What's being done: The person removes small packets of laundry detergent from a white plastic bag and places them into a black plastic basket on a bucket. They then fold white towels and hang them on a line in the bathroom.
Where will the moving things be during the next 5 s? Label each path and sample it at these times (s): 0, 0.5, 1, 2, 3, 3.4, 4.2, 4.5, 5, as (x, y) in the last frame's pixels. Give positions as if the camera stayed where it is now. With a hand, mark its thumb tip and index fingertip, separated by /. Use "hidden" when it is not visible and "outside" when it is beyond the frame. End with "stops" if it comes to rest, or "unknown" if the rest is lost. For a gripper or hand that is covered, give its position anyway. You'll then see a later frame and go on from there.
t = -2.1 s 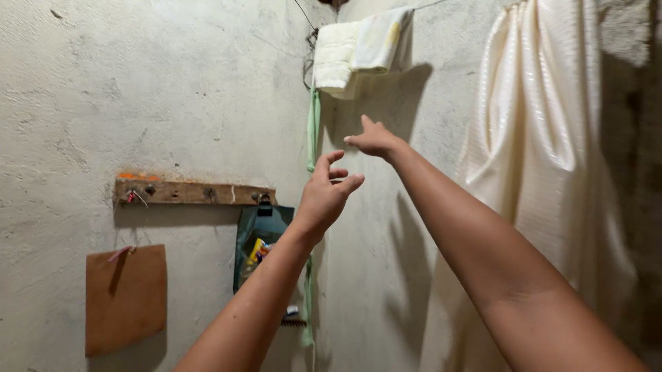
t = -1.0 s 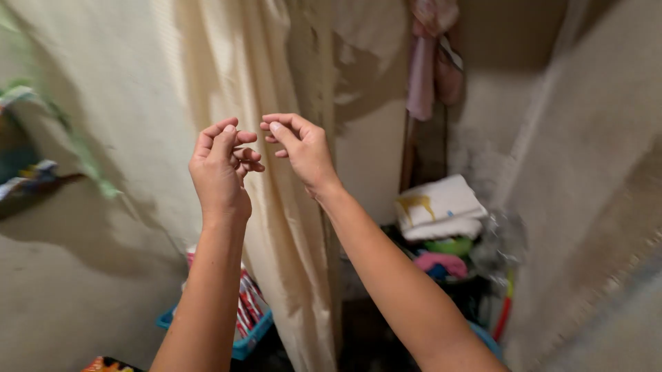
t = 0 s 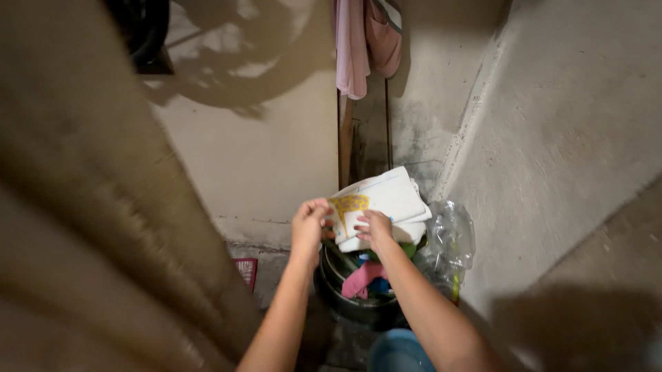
plain white towel: (405, 234) (405, 234) (389, 230) (443, 164) (454, 173) (438, 164) hidden hidden hidden
white towel with yellow giraffe print: (378, 198) (372, 206) (373, 203) (374, 191) (378, 195) (381, 251) stops
left hand: (323, 205)/(325, 203) (349, 229)/(350, 227) (362, 231)/(358, 229) (355, 159)/(348, 156) (405, 222)/(394, 213) (364, 214)/(392, 223) (109, 310)/(100, 219) outside outside
right hand: (366, 210)/(364, 210) (398, 222)/(399, 226) (397, 212)/(400, 215) (459, 178)/(462, 171) (497, 179)/(483, 177) (474, 158)/(457, 154) (353, 219)/(360, 202) (216, 286)/(233, 276) outside

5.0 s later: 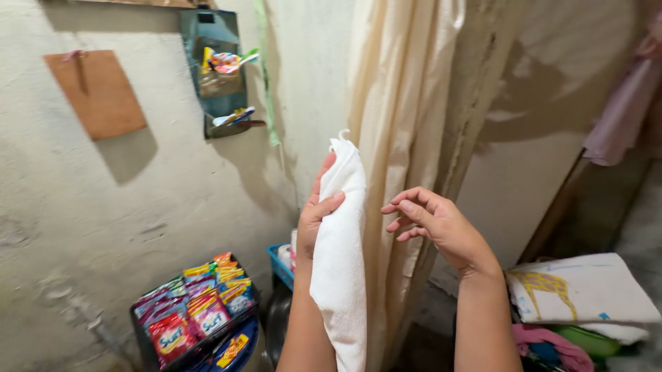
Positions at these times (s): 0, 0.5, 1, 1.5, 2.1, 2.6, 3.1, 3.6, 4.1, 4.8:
plain white towel: (339, 258) (292, 248) (266, 212) (301, 165) (277, 195) (270, 235) (240, 210) (238, 249) (260, 264) (253, 306)
left hand: (342, 195)/(332, 155) (301, 177)/(308, 134) (262, 127)/(296, 83) (215, 149)/(228, 133) (158, 127)/(213, 123) (191, 164)/(215, 159) (161, 138)/(171, 128) (189, 191)/(192, 188) (247, 284)/(221, 221) (192, 243)/(205, 233)
right hand: (404, 202)/(395, 205) (350, 236)/(342, 220) (319, 160)/(309, 134) (311, 80)/(301, 79) (322, 90)/(306, 99) (341, 121)/(313, 141) (273, 267)/(268, 257) (278, 200)/(256, 204) (274, 194)/(254, 194) (250, 237)/(253, 257)

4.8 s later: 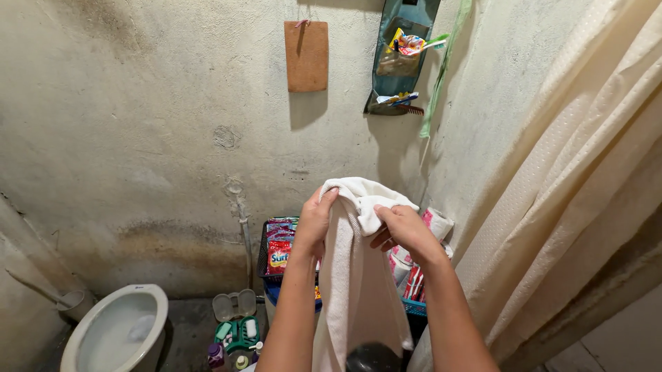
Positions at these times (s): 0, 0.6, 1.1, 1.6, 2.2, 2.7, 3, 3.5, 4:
plain white towel: (357, 267) (370, 266) (383, 262) (370, 287) (370, 283) (370, 286) (368, 286) (379, 276) (358, 257)
left hand: (335, 191)/(345, 187) (346, 191)/(354, 189) (333, 183)/(341, 184) (354, 190)/(362, 193) (366, 221)/(367, 199) (372, 224)/(375, 209) (366, 215)/(369, 207) (326, 188)/(330, 181) (281, 160)/(285, 152)
right hand: (378, 208)/(372, 227) (428, 197)/(430, 207) (461, 190)/(454, 196) (366, 213)/(371, 206) (379, 208)/(376, 208) (384, 208)/(382, 210) (388, 209)/(388, 211) (410, 207)/(408, 200) (446, 220)/(440, 216)

